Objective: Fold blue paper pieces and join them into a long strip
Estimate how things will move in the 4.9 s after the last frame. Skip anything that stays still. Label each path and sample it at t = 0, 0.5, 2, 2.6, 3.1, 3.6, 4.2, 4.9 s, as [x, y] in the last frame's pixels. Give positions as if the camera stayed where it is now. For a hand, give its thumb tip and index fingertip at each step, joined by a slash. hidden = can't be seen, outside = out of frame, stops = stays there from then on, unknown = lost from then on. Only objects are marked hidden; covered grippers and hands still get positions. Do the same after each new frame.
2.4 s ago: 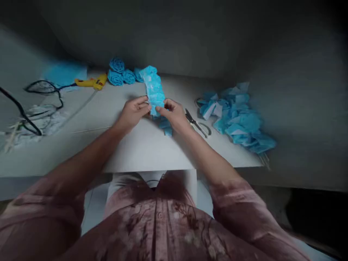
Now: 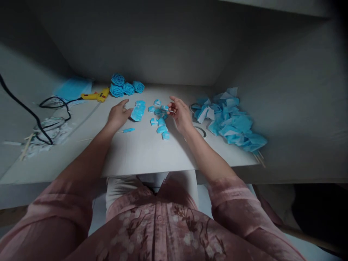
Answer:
small folded blue paper piece: [165, 108] [165, 108] [165, 108] [165, 108] [165, 108] [165, 108] [153, 110] [152, 112]
left hand: [132, 109]/[130, 101] [123, 107]/[127, 108] [126, 104]/[130, 98] [121, 104]/[125, 99] [124, 109]/[127, 105] [131, 112]/[134, 108] [148, 112]/[150, 116] [150, 117]/[145, 120]
right hand: [173, 94]/[170, 97] [171, 96]/[176, 111] [191, 135]/[190, 124] [193, 137]/[191, 125] [198, 132]/[194, 128] [176, 106]/[172, 102] [158, 107]/[160, 109] [152, 114]/[157, 119]

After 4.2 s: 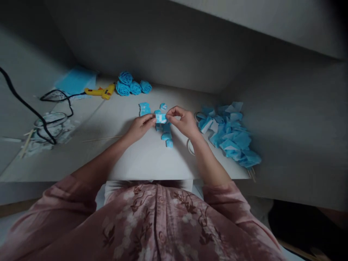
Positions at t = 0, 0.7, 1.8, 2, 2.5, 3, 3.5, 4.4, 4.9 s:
small folded blue paper piece: [160, 117] [159, 120] [161, 126] [161, 128] [158, 119] [160, 117] [161, 120] [160, 121] [166, 112]
left hand: [156, 120]/[156, 122] [157, 125]/[151, 127] [159, 126]/[155, 130] [160, 130]/[156, 129] [155, 123]/[151, 124] [154, 122]/[153, 124] [156, 126]/[157, 125] [155, 125]/[155, 126] [89, 98]/[92, 96]
right hand: [167, 116]/[167, 118] [160, 124]/[163, 126] [160, 125]/[158, 117] [159, 126]/[157, 117] [161, 123]/[160, 126] [161, 121]/[164, 125] [158, 124]/[161, 128] [157, 125]/[161, 129] [168, 116]/[170, 120]

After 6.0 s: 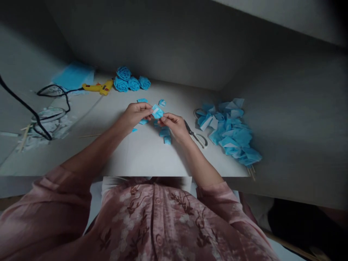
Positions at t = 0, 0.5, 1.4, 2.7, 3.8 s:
small folded blue paper piece: [157, 112] [158, 119] [158, 119] [159, 120] [157, 117]
left hand: [156, 111]/[152, 113] [155, 119]/[153, 119] [154, 118]/[156, 120] [153, 120]/[155, 123] unknown

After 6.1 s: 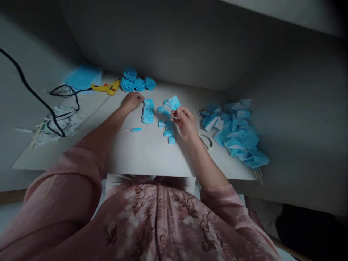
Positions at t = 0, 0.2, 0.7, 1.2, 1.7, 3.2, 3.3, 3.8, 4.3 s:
long strip of folded blue paper: [148, 111] [151, 109] [169, 125] [172, 122] [154, 102] [159, 109] [159, 108] [160, 108] [162, 110]
small folded blue paper piece: [174, 103] [174, 102] [171, 105] [177, 100] [157, 121] [160, 120] [159, 120] [161, 120] [162, 122]
left hand: [143, 100]/[142, 101] [147, 96]/[146, 97] [165, 99]/[165, 103] [166, 126]/[161, 129] [152, 108]/[151, 111] [158, 118]/[158, 116] [157, 117]/[157, 115] [160, 119]/[158, 116] [161, 121]/[160, 118]
right hand: [175, 107]/[176, 111] [176, 108]/[176, 110] [174, 109]/[174, 111] [180, 105]/[177, 107] [161, 122]/[163, 125] [165, 121]/[164, 125] [165, 119]/[164, 124] [160, 118]/[161, 105] [159, 118]/[161, 105]

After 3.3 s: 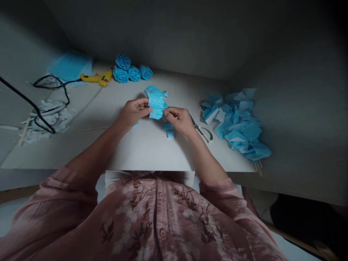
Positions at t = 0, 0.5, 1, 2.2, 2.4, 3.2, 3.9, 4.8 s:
long strip of folded blue paper: [155, 99] [157, 99] [159, 102] [155, 98] [156, 98] [138, 100] [139, 100] [144, 92]
left hand: [154, 110]/[154, 107] [157, 111]/[156, 109] [159, 114]/[158, 111] [155, 110]/[153, 103] [155, 111]/[154, 104] [131, 99]/[134, 97] [133, 86]/[130, 82] [135, 97]/[137, 90]
right hand: [163, 112]/[162, 117] [158, 111]/[159, 97] [157, 111]/[158, 96] [161, 111]/[160, 96] [159, 112]/[159, 98] [179, 97]/[176, 93] [183, 98]/[181, 91] [168, 88]/[164, 87]

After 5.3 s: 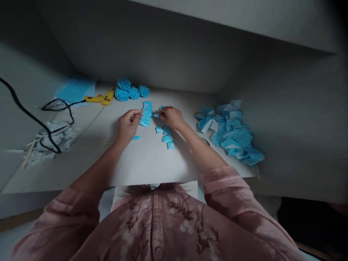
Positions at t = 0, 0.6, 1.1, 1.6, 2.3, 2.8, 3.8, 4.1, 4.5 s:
small folded blue paper piece: [156, 115] [153, 124] [154, 124] stops
left hand: [139, 116]/[143, 113] [155, 125]/[150, 123] [156, 126]/[151, 124] [154, 125]/[151, 127] [151, 125]/[153, 127] [152, 126]/[154, 127] [152, 128]/[153, 128] [152, 124]/[152, 123] [153, 125]/[150, 126]
right hand: [161, 116]/[159, 116] [157, 117]/[156, 120] [155, 124]/[158, 127] [154, 127]/[158, 129] [155, 124]/[159, 129] [154, 126]/[156, 129] [156, 127]/[156, 131] [156, 124]/[157, 129] [155, 125]/[156, 128]

